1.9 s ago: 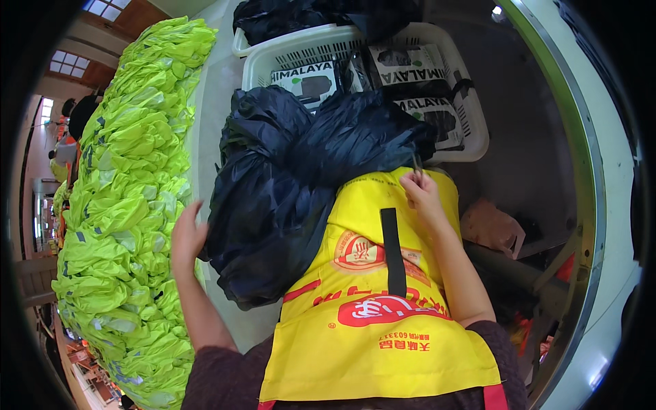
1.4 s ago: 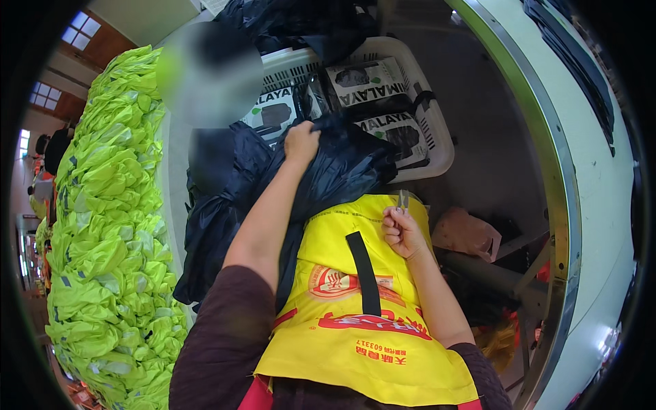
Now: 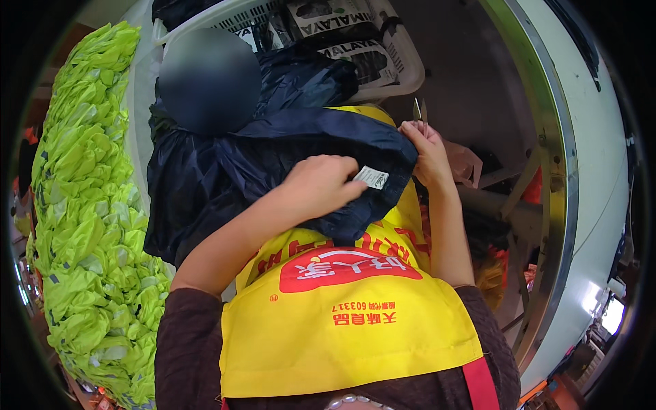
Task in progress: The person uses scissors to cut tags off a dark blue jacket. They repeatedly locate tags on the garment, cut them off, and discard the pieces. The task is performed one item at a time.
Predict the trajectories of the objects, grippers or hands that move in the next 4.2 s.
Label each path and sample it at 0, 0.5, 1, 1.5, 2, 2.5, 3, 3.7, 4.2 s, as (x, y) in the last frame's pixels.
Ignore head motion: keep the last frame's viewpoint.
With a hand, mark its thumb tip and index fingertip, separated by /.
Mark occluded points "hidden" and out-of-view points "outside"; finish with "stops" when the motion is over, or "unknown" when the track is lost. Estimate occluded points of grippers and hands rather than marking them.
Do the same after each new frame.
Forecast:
small metal thread snips: (419, 113) (406, 130) (391, 151) (360, 159) (352, 139) (342, 115) (356, 85) (365, 88) (334, 63)
dark blue garment with elastic band and white tag: (318, 154) (305, 141) (303, 94) (286, 100) (274, 112) (281, 114) (286, 115) (289, 105) (286, 89)
left hand: (359, 188)/(348, 180) (404, 234)/(389, 212) (252, 93)/(261, 83) (314, 128)/(317, 128) (214, 109)/(235, 101) (318, 172)/(320, 157) (326, 161)/(327, 158) (346, 150)/(343, 159) (342, 143)/(338, 137)
right hand: (408, 122)/(403, 125) (387, 73)/(383, 85) (370, 155)/(370, 146) (349, 169)/(354, 167) (344, 165)/(347, 159) (338, 134)/(337, 120) (343, 110)/(346, 105) (354, 112)/(358, 112) (317, 73)/(324, 94)

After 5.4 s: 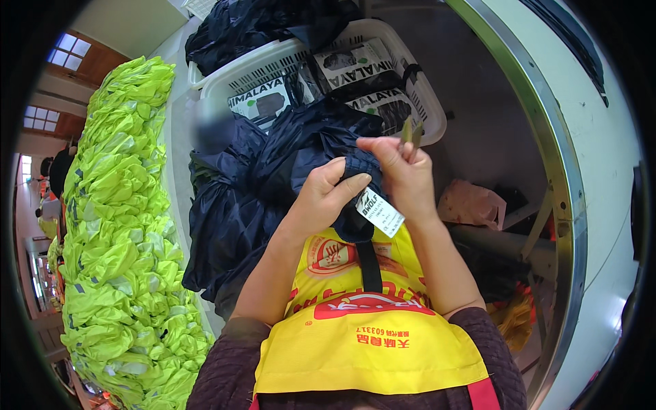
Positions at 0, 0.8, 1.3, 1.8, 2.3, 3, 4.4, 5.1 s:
small metal thread snips: (410, 136) (380, 181) (378, 189) (391, 181) (404, 174) (394, 190) (393, 176) (391, 169)
dark blue garment with elastic band and white tag: (313, 156) (320, 161) (321, 163) (326, 167) (324, 165) (328, 166) (330, 168) (308, 186)
left hand: (365, 182)/(368, 179) (368, 200)/(375, 194) (371, 210)/(376, 203) (374, 214)/(378, 209) (377, 201)/(378, 193) (374, 205)/(381, 196) (377, 203)/(381, 197) (253, 175)/(249, 154)
right hand: (378, 144)/(366, 143) (384, 191)/(391, 189) (386, 194)/(390, 198) (393, 169)/(388, 186) (376, 174)/(379, 176) (399, 199)/(402, 190) (398, 183)/(400, 183) (386, 168)/(393, 163)

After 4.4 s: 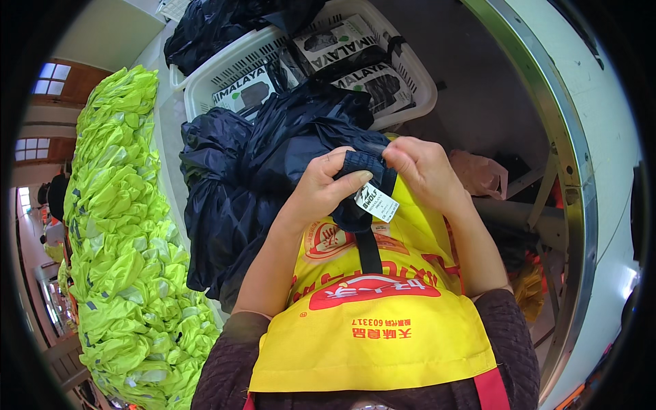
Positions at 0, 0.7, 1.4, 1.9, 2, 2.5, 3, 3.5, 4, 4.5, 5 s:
small metal thread snips: (381, 150) (379, 143) (362, 170) (379, 123) (381, 116) (323, 155) (357, 145) (361, 156) (358, 177) (388, 193) (375, 187)
dark blue garment with elastic band and white tag: (313, 149) (293, 170) (273, 166) (280, 166) (281, 164) (279, 165) (284, 164) (285, 166) (288, 169) (300, 170) (303, 169)
left hand: (366, 180)/(371, 173) (235, 166)/(228, 145) (302, 148)/(318, 144) (310, 147)/(326, 145) (310, 147)/(326, 145) (307, 149)/(321, 147) (319, 150)/(331, 146) (320, 150)/(335, 150) (323, 153)/(337, 149) (340, 169)/(346, 166) (340, 169)/(346, 166)
right hand: (387, 156)/(390, 156) (373, 142)/(380, 136) (328, 182)/(318, 157) (348, 144)/(345, 144) (361, 138)/(354, 139) (330, 161)/(336, 147) (335, 158)/(334, 145) (330, 159)/(331, 154) (348, 165)/(335, 155) (362, 209)/(364, 199) (377, 198)/(377, 187)

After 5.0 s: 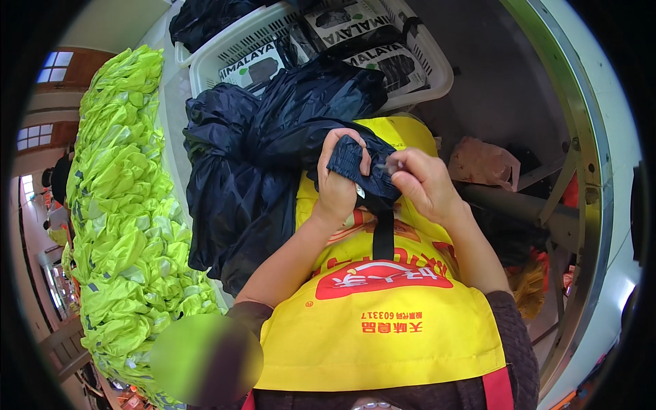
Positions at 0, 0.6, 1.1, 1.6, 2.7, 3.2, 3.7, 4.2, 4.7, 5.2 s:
small metal thread snips: (390, 166) (375, 168) (421, 123) (382, 162) (435, 131) (403, 133) (443, 98) (436, 142) (400, 273) (412, 148)
dark blue garment with elastic band and white tag: (313, 143) (314, 143) (317, 142) (295, 144) (333, 163) (333, 185) (340, 173) (340, 166) (356, 189) (334, 172)
left hand: (353, 145)/(360, 143) (357, 144)/(364, 142) (363, 137)/(372, 142) (346, 108)/(345, 87) (300, 188)/(289, 184) (319, 275)/(314, 231) (341, 229)/(338, 221) (325, 177)/(318, 160) (337, 174)/(338, 147) (380, 231)/(381, 216)
right hand: (391, 179)/(391, 167) (382, 178)/(380, 174) (414, 132)/(398, 144) (373, 166)/(387, 149) (407, 151)/(415, 127) (391, 146)/(393, 138) (436, 108)/(431, 100) (417, 149)/(424, 161) (400, 274)/(393, 268) (389, 160)/(402, 131)

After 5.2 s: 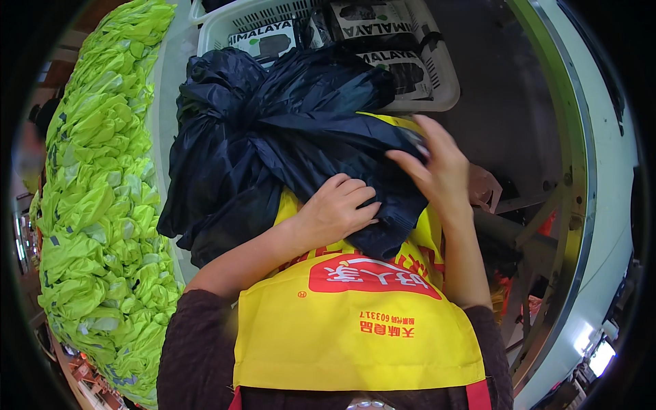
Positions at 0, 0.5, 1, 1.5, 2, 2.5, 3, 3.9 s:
small metal thread snips: (420, 149) (386, 111) (382, 128) (375, 149) (385, 163) (394, 177) (403, 189) (488, 123)
dark blue garment with elastic band and white tag: (338, 154) (311, 151) (333, 165) (334, 180) (209, 115) (211, 112) (214, 122) (214, 122)
dark blue garment with elastic band and white tag: hidden hidden hidden hidden (329, 82) (334, 80) (348, 124) (346, 112)
left hand: (369, 223)/(373, 208) (377, 209)/(379, 200) (327, 152)/(320, 139) (351, 160)/(363, 137) (178, 155)/(186, 144) (267, 115)/(254, 99) (343, 117)/(318, 83) (337, 176)/(337, 172)
right hand: (396, 155)/(414, 131) (373, 118)/(388, 116) (373, 138)/(374, 146) (369, 149)/(369, 150) (411, 70)/(406, 71) (398, 93)/(401, 88) (387, 192)/(392, 186) (453, 114)/(463, 103)

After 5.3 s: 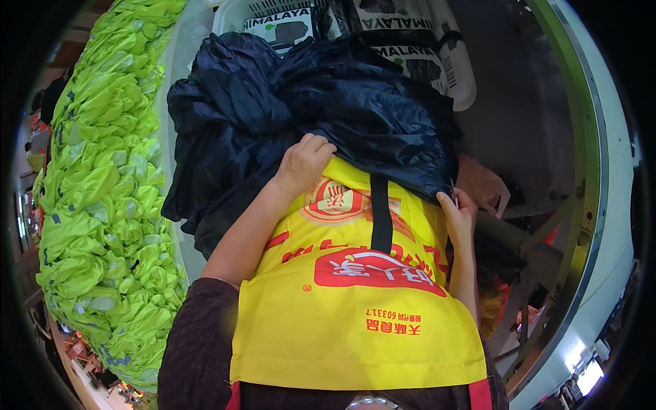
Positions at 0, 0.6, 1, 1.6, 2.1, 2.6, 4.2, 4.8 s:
small metal thread snips: (454, 197) (452, 215) (395, 243) (446, 171) (435, 172) (452, 129) (417, 129) (424, 142)
dark blue garment with elastic band and white tag: (364, 123) (383, 128) (390, 128) (375, 131) (366, 127) (329, 154) (319, 146) (313, 135)
left hand: (328, 155)/(331, 148) (353, 131)/(348, 135) (420, 177)/(418, 146) (372, 169)/(384, 150) (364, 127)/(366, 110) (305, 206)/(299, 207) (397, 177)/(398, 166) (399, 161)/(400, 158)
right hand: (438, 195)/(442, 192) (434, 215)/(442, 211) (403, 239)/(400, 229) (430, 176)/(433, 166) (410, 178)/(416, 157) (433, 143)/(434, 144) (408, 133)/(393, 141) (400, 164)/(391, 132)

